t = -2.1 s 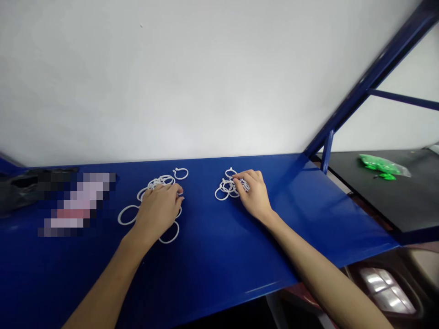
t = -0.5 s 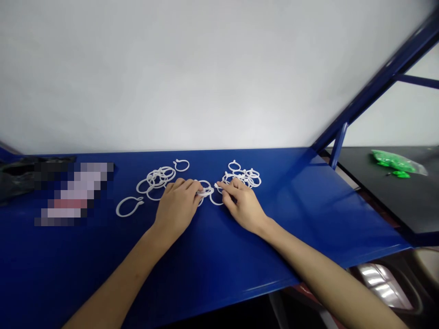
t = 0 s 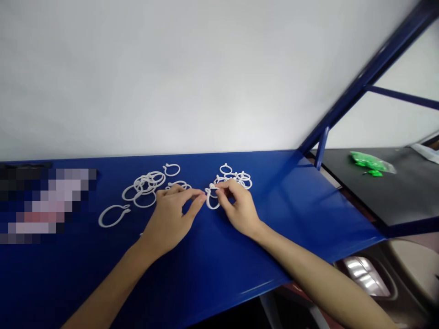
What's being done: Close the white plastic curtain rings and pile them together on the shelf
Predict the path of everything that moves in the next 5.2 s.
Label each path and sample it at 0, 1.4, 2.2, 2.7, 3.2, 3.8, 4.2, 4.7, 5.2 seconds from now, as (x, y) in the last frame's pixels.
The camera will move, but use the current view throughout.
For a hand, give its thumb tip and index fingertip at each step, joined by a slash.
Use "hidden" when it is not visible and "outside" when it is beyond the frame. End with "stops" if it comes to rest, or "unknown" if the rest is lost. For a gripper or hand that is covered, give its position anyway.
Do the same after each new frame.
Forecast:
white plastic curtain ring: (213, 199) (211, 203) (228, 173) hidden hidden hidden hidden hidden hidden
white plastic curtain ring: hidden hidden (182, 187) (184, 193) (192, 191) (198, 192) (192, 190) (203, 189) (195, 195)
white plastic curtain ring: hidden hidden (172, 200) (173, 207) (175, 210) stops
left hand: (204, 195)/(205, 197) (205, 196)/(210, 202) (175, 190)/(183, 187) (178, 183)/(180, 184) (171, 182)/(181, 182) (165, 184)/(178, 170) (196, 198)/(192, 172) (181, 185)/(189, 183) (190, 187)/(191, 197)
right hand: (218, 190)/(213, 189) (216, 198)/(210, 198) (226, 168)/(227, 169) (200, 186)/(196, 174) (194, 192)/(193, 193) (197, 188)/(194, 187) (195, 191)/(191, 187) (205, 182)/(200, 181) (200, 194)/(199, 197)

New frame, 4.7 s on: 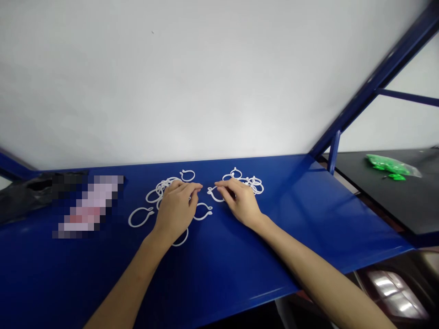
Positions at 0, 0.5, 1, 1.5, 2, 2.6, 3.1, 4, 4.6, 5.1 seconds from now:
white plastic curtain ring: (217, 194) (211, 199) (243, 177) (245, 180) hidden hidden hidden hidden hidden hidden
white plastic curtain ring: (201, 212) (201, 212) (201, 212) (208, 214) (217, 196) (217, 199) (256, 175) hidden hidden hidden
white plastic curtain ring: hidden hidden hidden hidden hidden hidden hidden (199, 196) (210, 199) (215, 195)
left hand: (197, 190)/(204, 188) (206, 192)/(208, 201) (204, 201)/(214, 196) (209, 204)/(211, 208) (206, 192)/(205, 192) (212, 197)/(212, 200) (188, 195)/(194, 190) (196, 189)/(193, 191) (208, 194)/(209, 188) (213, 191)/(208, 188)
right hand: (220, 187)/(215, 186) (216, 198)/(215, 201) (244, 172)/(239, 171) (249, 173)/(246, 174) (215, 196)/(213, 191) (218, 200)/(211, 201) (253, 171)/(248, 168) (238, 190)/(236, 191) (235, 188)/(226, 186) (220, 193)/(220, 190)

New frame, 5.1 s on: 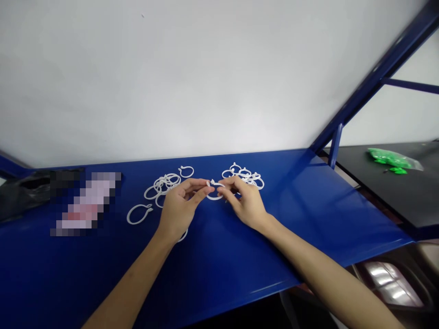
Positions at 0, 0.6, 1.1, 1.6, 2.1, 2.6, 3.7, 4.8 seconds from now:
white plastic curtain ring: (215, 191) (215, 197) (249, 178) hidden hidden hidden hidden hidden
white plastic curtain ring: (187, 172) (187, 172) (187, 172) (192, 182) (217, 182) (228, 200) (264, 185) (265, 191)
white plastic curtain ring: hidden hidden hidden hidden hidden (183, 198) (183, 194) (232, 206)
left hand: (212, 187)/(208, 184) (212, 192)/(210, 194) (193, 185)/(193, 172) (195, 190)/(194, 187) (212, 193)/(215, 191) (221, 195)/(222, 198) (184, 197)/(191, 188) (219, 198)/(222, 193)
right hand: (220, 189)/(219, 185) (223, 198)/(214, 194) (247, 174)/(246, 175) (251, 186)/(249, 187) (236, 190)/(235, 184) (233, 202)/(231, 200) (266, 178)/(260, 181) (232, 215)/(234, 206)

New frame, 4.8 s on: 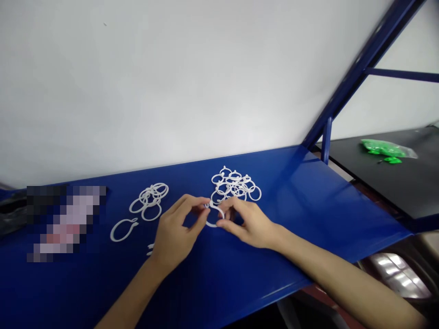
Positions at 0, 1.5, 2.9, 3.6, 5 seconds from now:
white plastic curtain ring: (215, 216) (216, 184) hidden hidden hidden
white plastic curtain ring: hidden (167, 237) (208, 209) (207, 212) (239, 179)
left hand: (205, 206)/(207, 201) (174, 223)/(171, 227) (203, 205)/(210, 203) (202, 206)/(207, 209) (169, 194)/(165, 192)
right hand: (218, 224)/(221, 213) (216, 179)/(216, 178) (217, 212)/(213, 213) (218, 210)/(211, 210) (236, 171)/(236, 173)

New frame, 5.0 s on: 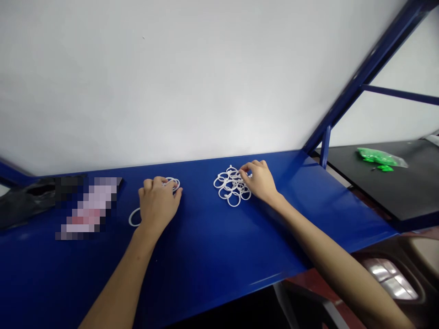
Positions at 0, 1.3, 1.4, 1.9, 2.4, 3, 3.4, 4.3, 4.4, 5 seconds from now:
white plastic curtain ring: (171, 185) (219, 197) (221, 199) (219, 206) (221, 209) (251, 178) hidden hidden hidden hidden
white plastic curtain ring: hidden (189, 187) (189, 187) (189, 187) (189, 187) (189, 188) (203, 185) (221, 197) (217, 205) (219, 204)
left hand: (180, 188)/(175, 187) (212, 195)/(216, 191) (215, 197)/(218, 194) (216, 203)/(221, 204) (215, 206)/(221, 212) (193, 195)/(191, 194) (198, 189)/(199, 191) (216, 194)/(215, 196) (214, 194)/(211, 197) (215, 196)/(215, 204)
right hand: (241, 170)/(241, 172) (225, 198)/(222, 196) (225, 198)/(223, 196) (226, 205)/(224, 209) (229, 208)/(222, 215) (248, 173)/(247, 175) (243, 176)/(242, 175) (225, 201)/(218, 188) (217, 212)/(214, 197) (222, 202)/(225, 206)

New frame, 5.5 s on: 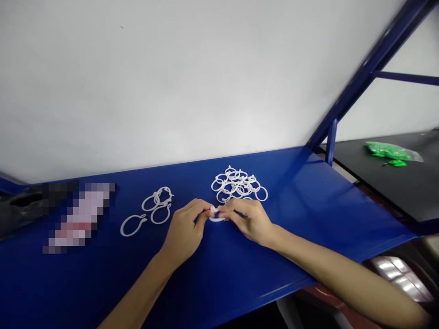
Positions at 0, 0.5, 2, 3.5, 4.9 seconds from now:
white plastic curtain ring: (217, 215) (239, 185) hidden hidden hidden
white plastic curtain ring: hidden hidden (216, 205) (217, 209) (248, 180)
white plastic curtain ring: hidden hidden (204, 201) (185, 203) (180, 207)
left hand: (209, 207)/(213, 215) (176, 195)/(179, 185) (202, 194)/(200, 198) (208, 203)/(209, 207) (182, 198)/(183, 199)
right hand: (224, 214)/(220, 217) (235, 182)/(234, 184) (221, 208)/(216, 191) (223, 205)/(225, 213) (248, 172)/(248, 168)

